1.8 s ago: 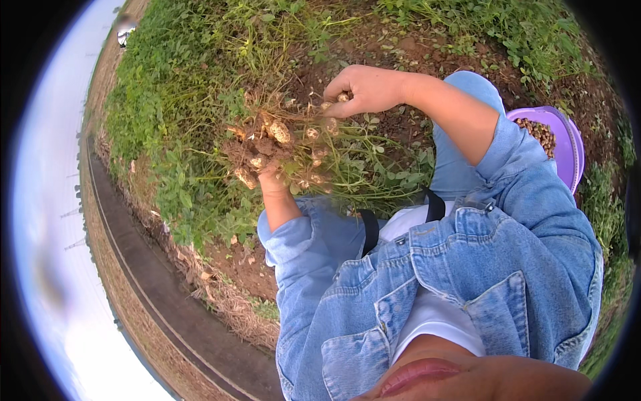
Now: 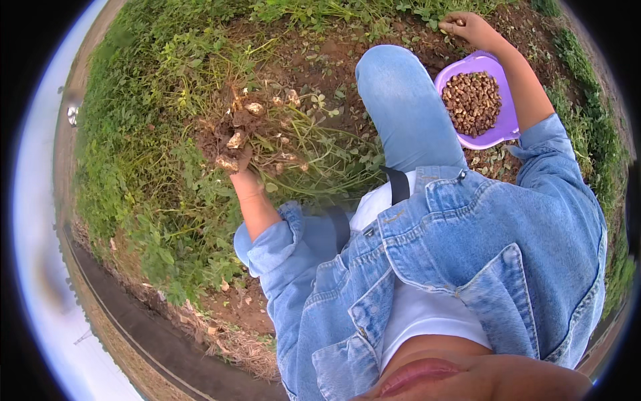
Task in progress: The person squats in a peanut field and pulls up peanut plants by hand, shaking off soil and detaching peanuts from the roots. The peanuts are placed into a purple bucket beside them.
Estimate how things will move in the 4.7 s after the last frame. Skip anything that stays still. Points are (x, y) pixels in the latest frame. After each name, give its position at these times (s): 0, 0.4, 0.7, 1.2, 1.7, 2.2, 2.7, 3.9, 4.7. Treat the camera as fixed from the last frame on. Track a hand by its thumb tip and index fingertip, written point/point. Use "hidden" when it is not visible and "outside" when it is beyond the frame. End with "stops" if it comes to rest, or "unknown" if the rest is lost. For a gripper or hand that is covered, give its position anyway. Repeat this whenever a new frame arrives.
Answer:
uprooted peanut plant: (272, 143) (265, 153) (257, 154) (253, 158) (261, 155) (257, 158) (253, 156) (268, 153) (269, 151)
left hand: (247, 146)/(236, 135) (240, 155)/(231, 145) (239, 158)/(228, 146) (236, 162)/(225, 152) (243, 158)/(230, 149) (235, 164)/(218, 157) (233, 156)/(217, 151) (247, 152)/(236, 144) (258, 155)/(228, 143)
right hand: (438, 31)/(440, 32) (333, 64)/(332, 63) (268, 120)/(272, 100) (271, 78)/(258, 89) (263, 115)/(275, 114) (264, 45)/(275, 55) (257, 129)/(260, 112) (256, 114)/(262, 118) (254, 79)/(252, 82)

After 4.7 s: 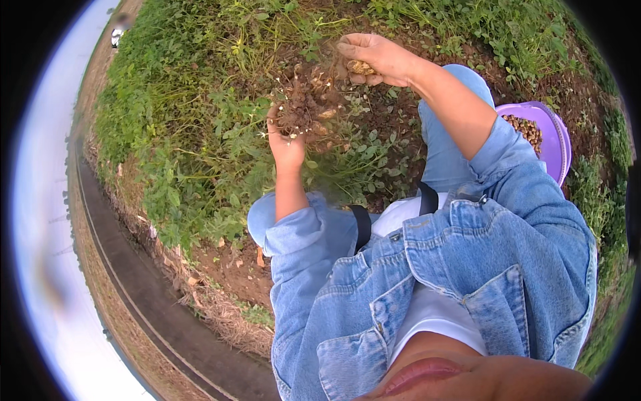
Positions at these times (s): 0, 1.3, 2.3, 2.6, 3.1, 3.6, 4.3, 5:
uprooted peanut plant: (319, 125) (326, 140) (319, 149) (315, 147) (318, 142) (327, 153) (326, 146) (315, 142)
left hand: (306, 125)/(280, 103) (300, 124)/(296, 105) (276, 119)/(282, 105) (275, 119)/(279, 105) (282, 114)/(284, 100) (284, 115)/(284, 102) (292, 119)/(291, 101) (279, 120)/(274, 104)
right hand: (335, 51)/(330, 53) (341, 103)/(338, 107) (344, 97)/(335, 92) (351, 100)/(359, 87) (495, 42)/(471, 42) (502, 56)/(493, 46) (319, 82)/(332, 74) (345, 40)/(334, 50)

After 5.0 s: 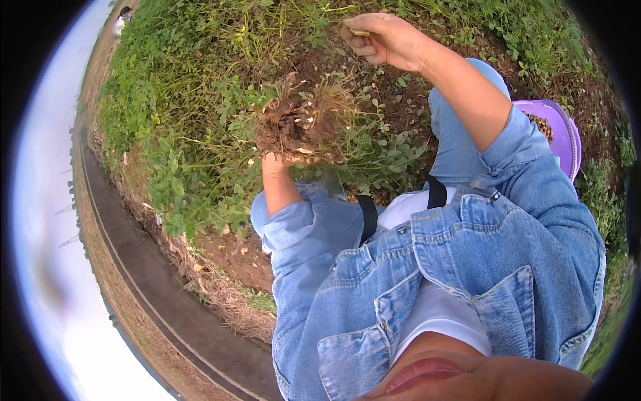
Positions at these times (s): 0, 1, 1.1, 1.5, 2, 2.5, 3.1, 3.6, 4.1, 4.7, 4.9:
uprooted peanut plant: (320, 132) (313, 128) (318, 121) (318, 112) (319, 111) (314, 116) (310, 118) (303, 118) (299, 118) (295, 123) (295, 116)
left hand: (282, 110)/(277, 94) (283, 113)/(272, 94) (289, 116)/(270, 98) (309, 109)/(276, 94) (305, 111)/(274, 97) (302, 111)/(273, 100) (301, 109)/(272, 100) (280, 113)/(259, 105) (271, 113)/(263, 104) (267, 114)/(250, 108) (254, 118)/(258, 107)
right hand: (350, 28)/(338, 38) (367, 1)/(364, 17) (352, 30)/(329, 31) (324, 82)/(325, 71) (321, 82)/(332, 75) (320, 99)/(311, 83) (307, 97)/(312, 100) (325, 98)/(294, 81) (327, 95)/(316, 96) (323, 94)/(313, 99) (326, 90)/(322, 73)

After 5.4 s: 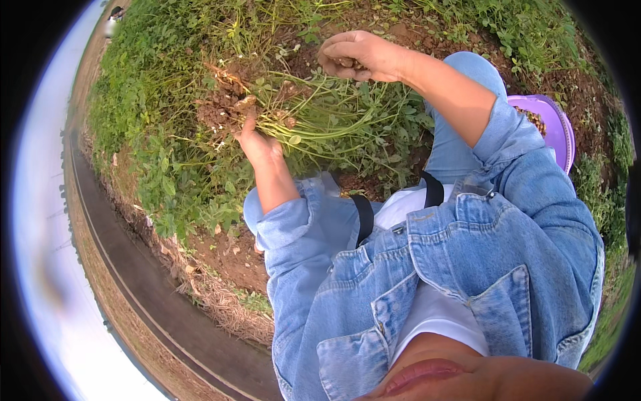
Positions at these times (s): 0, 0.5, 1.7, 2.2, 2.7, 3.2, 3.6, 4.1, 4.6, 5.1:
left hand: (244, 115)/(248, 106) (257, 109)/(248, 99) (266, 105)/(249, 93) (258, 106)/(242, 100) (275, 102)/(248, 93) (265, 102)/(238, 94) (275, 102)/(246, 95) (277, 98)/(246, 93) (246, 107)/(242, 105) (257, 102)/(237, 105)
right hand: (324, 62)/(320, 71) (316, 94)/(325, 86) (304, 110)/(297, 77) (318, 80)/(308, 88) (302, 108)/(306, 94) (314, 48)/(320, 57) (304, 117)/(308, 101) (302, 115)/(310, 105) (309, 118)/(307, 110) (313, 131)/(313, 122)

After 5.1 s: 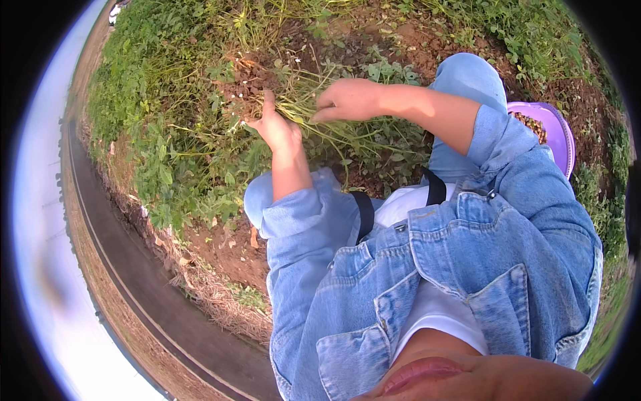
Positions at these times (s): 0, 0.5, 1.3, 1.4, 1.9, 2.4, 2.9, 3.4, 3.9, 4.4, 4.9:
uprooted peanut plant: (298, 105) (296, 95) (269, 115) (259, 112) (272, 127) (270, 115) (264, 108) (253, 107) (256, 114) (337, 108) (283, 111)
left hand: (266, 91)/(244, 92) (258, 93)/(242, 91) (246, 107)/(210, 117) (242, 115)/(203, 123) (251, 136)/(242, 149) (251, 123)/(254, 129) (254, 117)/(253, 124) (249, 121)/(243, 117) (246, 128)/(222, 127) (311, 95)/(278, 82) (272, 117)/(235, 97)
right hand: (322, 123)/(322, 114) (366, 36)/(357, 39) (488, 35)/(481, 27) (430, 25)/(422, 21) (373, 90)/(380, 88) (356, 84)/(360, 84) (312, 92)/(311, 91) (306, 84)/(304, 80) (306, 58)/(298, 60) (527, 48)/(531, 52) (321, 42)/(311, 35)

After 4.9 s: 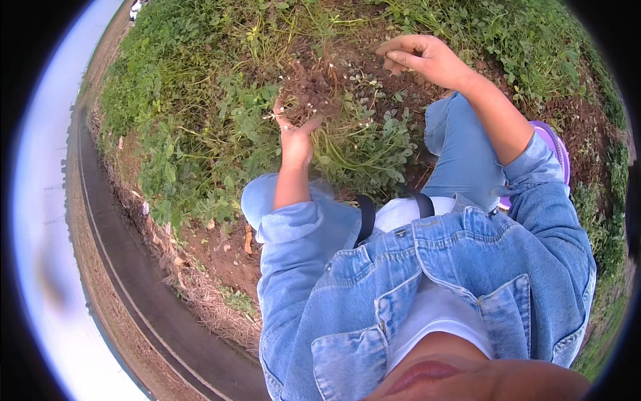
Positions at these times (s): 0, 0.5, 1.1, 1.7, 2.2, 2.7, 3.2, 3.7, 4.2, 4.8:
left hand: (321, 118)/(287, 93) (297, 102)/(296, 99) (289, 107)/(292, 106) (294, 107)/(297, 106) (295, 109)/(300, 108) (325, 111)/(318, 107) (303, 112)/(298, 106) (300, 110)/(285, 107) (331, 118)/(313, 109) (292, 120)/(299, 111)
right hand: (390, 57)/(379, 51) (333, 91)/(326, 77) (342, 88)/(330, 77) (341, 82)/(341, 79) (343, 87)/(344, 85) (333, 88)/(338, 73) (353, 72)/(343, 63) (348, 97)/(352, 75) (348, 132)/(334, 109) (340, 103)/(331, 79)

